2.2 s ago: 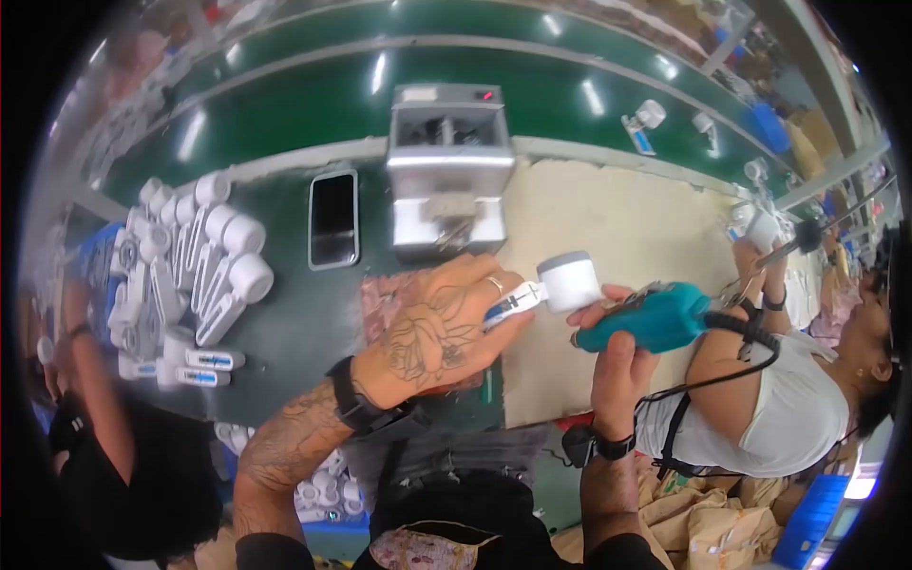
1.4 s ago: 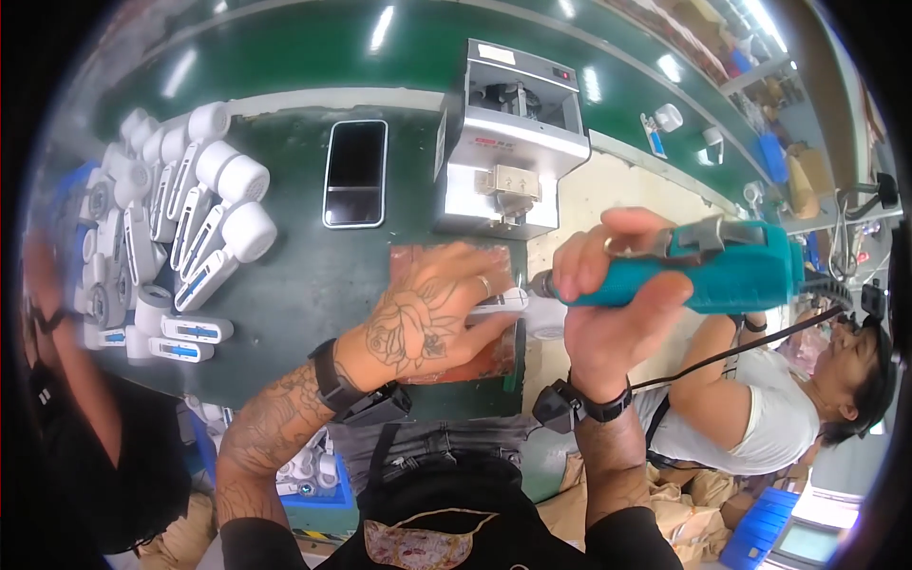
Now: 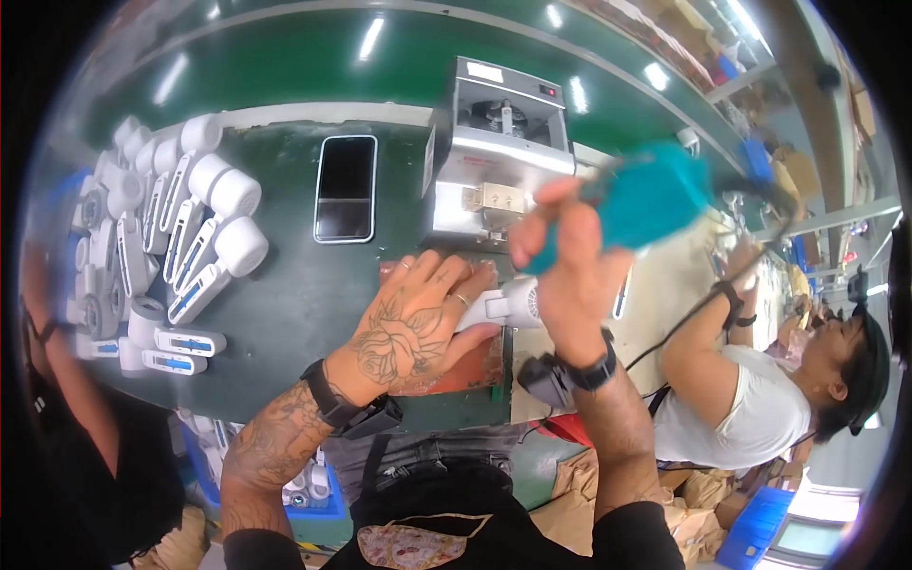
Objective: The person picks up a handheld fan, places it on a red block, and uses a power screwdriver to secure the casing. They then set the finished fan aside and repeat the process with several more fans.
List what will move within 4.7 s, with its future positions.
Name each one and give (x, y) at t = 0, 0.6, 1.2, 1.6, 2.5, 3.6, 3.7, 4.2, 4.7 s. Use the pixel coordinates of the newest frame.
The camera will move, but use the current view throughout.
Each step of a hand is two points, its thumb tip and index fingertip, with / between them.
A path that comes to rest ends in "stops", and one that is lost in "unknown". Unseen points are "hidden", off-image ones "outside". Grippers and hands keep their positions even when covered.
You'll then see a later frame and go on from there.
teal power screwdriver: (627, 209) (637, 253) (608, 227) (615, 176) (629, 296) (644, 272) (649, 276) (640, 270) (635, 268)
white handheld fan: (497, 306) (495, 307) (494, 310) (497, 305) (499, 309) (267, 284) (269, 267) (234, 274) (106, 264)
left hand: (489, 329)/(489, 274) (489, 332)/(491, 273) (483, 331)/(483, 275) (484, 326)/(488, 278) (489, 326)/(493, 276) (235, 280)/(298, 294) (231, 265)/(293, 280) (211, 269)/(259, 270) (91, 259)/(103, 246)
right hand: (583, 210)/(543, 198) (615, 268)/(564, 231) (562, 230)/(533, 228) (569, 161)/(538, 163) (583, 301)/(564, 288) (631, 268)/(608, 238) (636, 272)/(613, 241) (628, 265)/(601, 236) (623, 263)/(596, 233)

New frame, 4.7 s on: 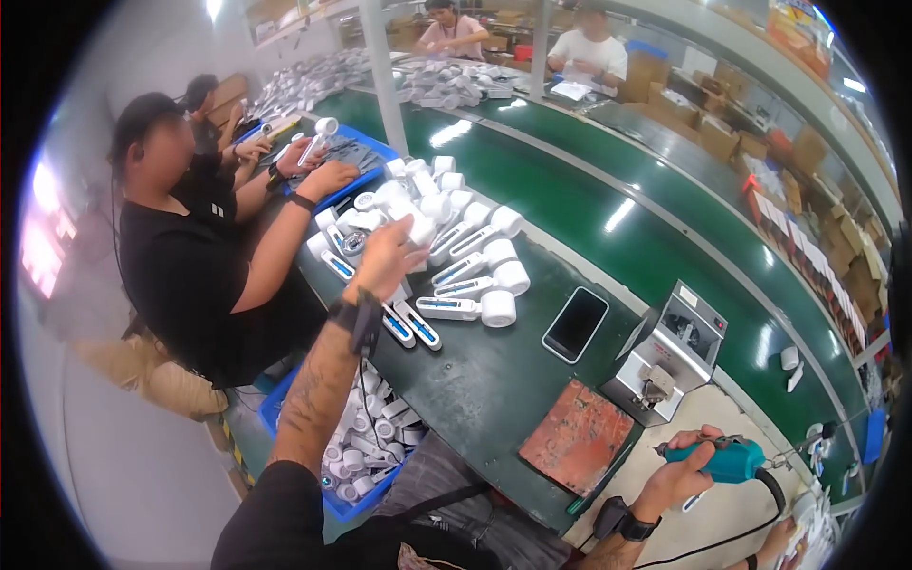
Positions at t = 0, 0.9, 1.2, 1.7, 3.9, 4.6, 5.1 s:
teal power screwdriver: (718, 459) (699, 562) (710, 553) (744, 411) (713, 442) (707, 442) (694, 548)
white handheld fan: (694, 497) (715, 471) (692, 475) (623, 451) (625, 441) (624, 441) (553, 342)
left hand: (406, 217)/(415, 220) (710, 484)/(701, 463) (681, 483)/(683, 465) (612, 456)/(626, 436) (610, 446)/(627, 429) (610, 445)/(629, 427) (521, 356)/(526, 328)
right hand: (712, 445)/(707, 430) (683, 555)/(694, 527) (696, 554)/(699, 525) (735, 405)/(716, 384) (709, 431)/(690, 419) (681, 436)/(669, 433) (708, 559)/(690, 524)

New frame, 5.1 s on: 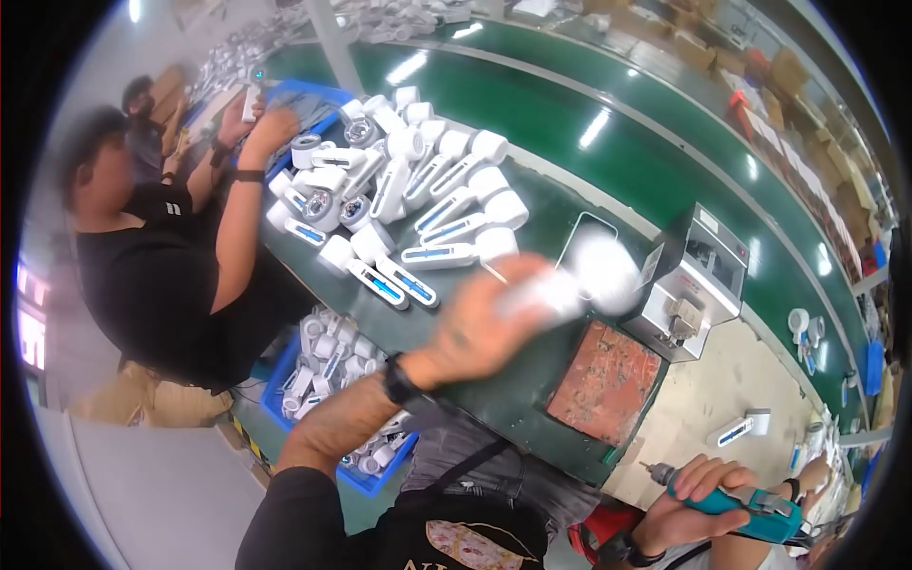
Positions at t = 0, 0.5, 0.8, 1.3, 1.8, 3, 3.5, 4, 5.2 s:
teal power screwdriver: (735, 503) (724, 505) (718, 538) (737, 496) (755, 451) (751, 420) (763, 408) (759, 313) (755, 359)
white handheld fan: (744, 426) (744, 426) (744, 426) (730, 432) (651, 406) (641, 412) (648, 400) (647, 390) (647, 389)
left hand: (527, 308)/(527, 273) (436, 167)/(444, 157) (712, 443)/(714, 410) (717, 441)/(721, 421) (631, 413)/(648, 393) (626, 423)/(632, 400) (639, 405)/(643, 386) (635, 403)/(647, 376) (635, 401)/(646, 372)
right hand: (749, 516)/(728, 475) (713, 511)/(700, 473) (695, 547)/(697, 502) (728, 492)/(721, 467) (759, 459)/(735, 407) (736, 426)/(711, 377) (757, 412)/(731, 358) (741, 295)/(721, 289) (740, 337)/(718, 328)

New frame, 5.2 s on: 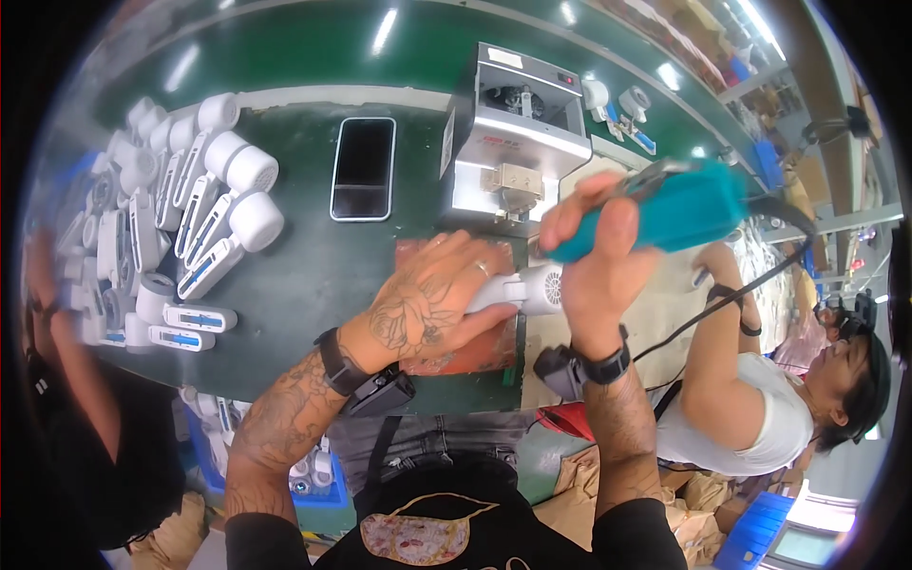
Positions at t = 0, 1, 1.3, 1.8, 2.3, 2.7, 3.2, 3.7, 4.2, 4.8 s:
teal power screwdriver: (648, 214) (644, 276) (649, 269) (691, 393) (655, 391) (673, 417) (677, 355) (686, 335) (668, 174) (659, 218)
white handheld fan: (513, 291) (509, 293) (513, 290) (380, 269) hidden hidden hidden hidden hidden hidden
white handheld fan: hidden hidden hidden (679, 282) (679, 282) (676, 279) (636, 286) (539, 290) (513, 287) (514, 292)
left hand: (505, 311)/(502, 269) (490, 306)/(500, 272) (499, 301)/(505, 265) (347, 311)/(323, 268) (170, 191)/(184, 176) (663, 298)/(662, 266) (609, 292)/(606, 274) (507, 308)/(512, 277) (499, 309)/(501, 272) (497, 314)/(509, 267)
right hand: (613, 193)/(574, 186) (617, 289)/(575, 253) (601, 281)/(571, 266) (717, 399)/(667, 358) (627, 417)/(598, 365) (648, 435)/(625, 383) (651, 361)/(630, 325) (679, 352)/(631, 290) (655, 168)/(589, 138) (630, 209)/(575, 189)

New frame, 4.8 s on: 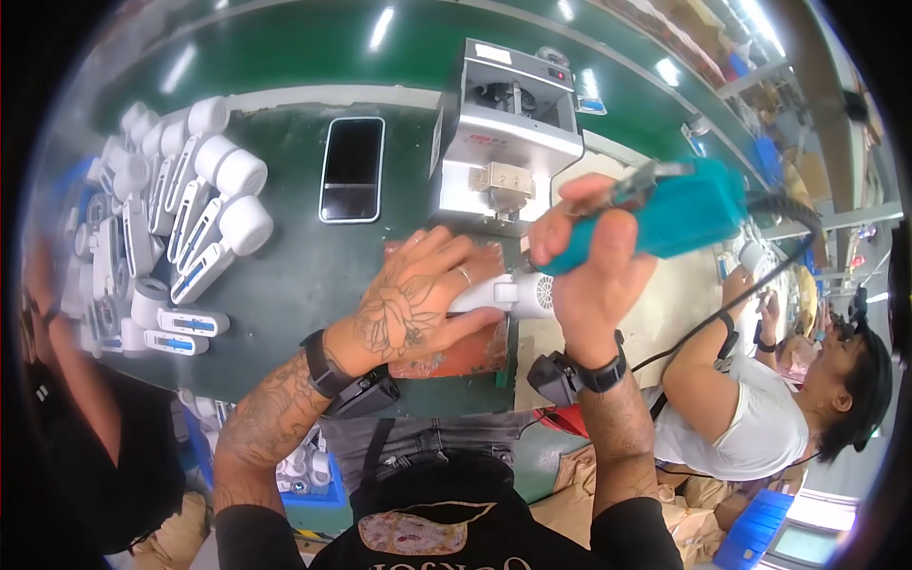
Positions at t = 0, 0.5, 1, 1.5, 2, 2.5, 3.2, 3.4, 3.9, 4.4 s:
teal power screwdriver: (648, 218) (632, 229) (636, 188) (632, 197) (627, 265) (618, 252) (666, 379) (653, 396) (677, 407) (654, 338)
white handheld fan: hidden hidden hidden hidden hidden hidden (624, 239) (624, 239) (620, 236) (497, 303)
left hand: (487, 315)/(499, 268) (487, 319)/(492, 272) (490, 309)/(491, 259) (482, 299)/(491, 257) (485, 299)/(491, 261) (485, 307)/(495, 270) (71, 240)/(66, 225) (291, 196)/(298, 176) (620, 255)/(609, 238) (487, 335)/(474, 312)
right hand: (617, 210)/(563, 189) (592, 236)/(554, 224) (597, 176)/(556, 170) (595, 185)/(557, 182) (599, 274)/(560, 244) (586, 259)/(560, 246) (647, 393)/(608, 344) (624, 419)/(596, 353) (636, 415)/(634, 365) (625, 340)/(615, 296)

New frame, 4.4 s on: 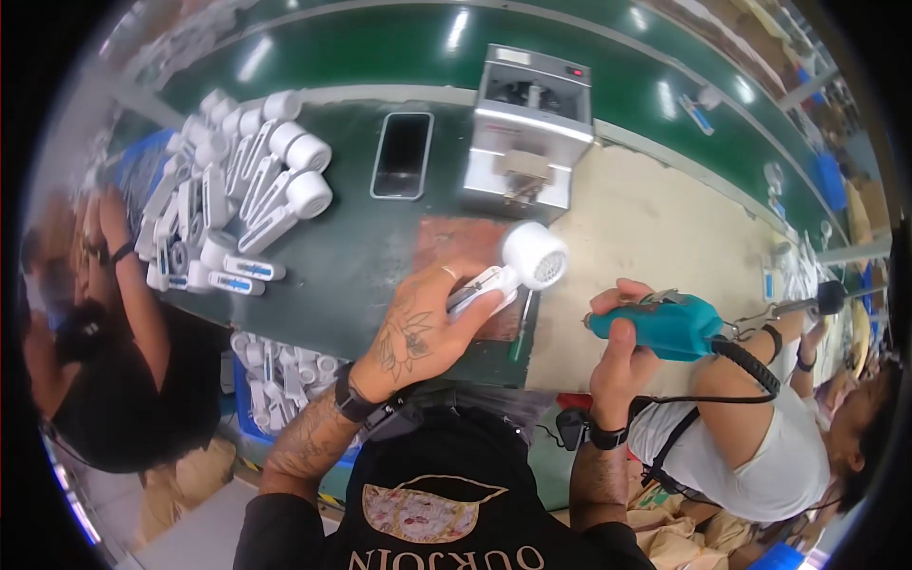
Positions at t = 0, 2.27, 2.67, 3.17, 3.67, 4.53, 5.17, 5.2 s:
teal power screwdriver: (656, 326) (596, 179) (596, 179) (596, 179) (596, 179) (596, 179) (633, 281) (638, 286)
white handheld fan: (506, 275) (481, 329) (485, 331) (483, 330) (429, 310) (434, 273) (467, 288) (473, 291)
white fan handle cover: hidden (563, 360) (507, 367) (498, 363) (456, 358) hidden hidden hidden
left hand: (494, 303)/(487, 283) (494, 357)/(510, 318) (458, 325)/(515, 319) (471, 336)/(512, 317) (428, 323)/(453, 291) (439, 305)/(437, 281) (455, 310)/(459, 272) (461, 310)/(467, 272)
right hand: (621, 322)/(625, 283) (545, 379)/(566, 323) (495, 378)/(520, 340) (491, 372)/(514, 341) (455, 401)/(481, 374) (551, 308)/(596, 263) (608, 278)/(608, 225) (614, 288)/(609, 234)

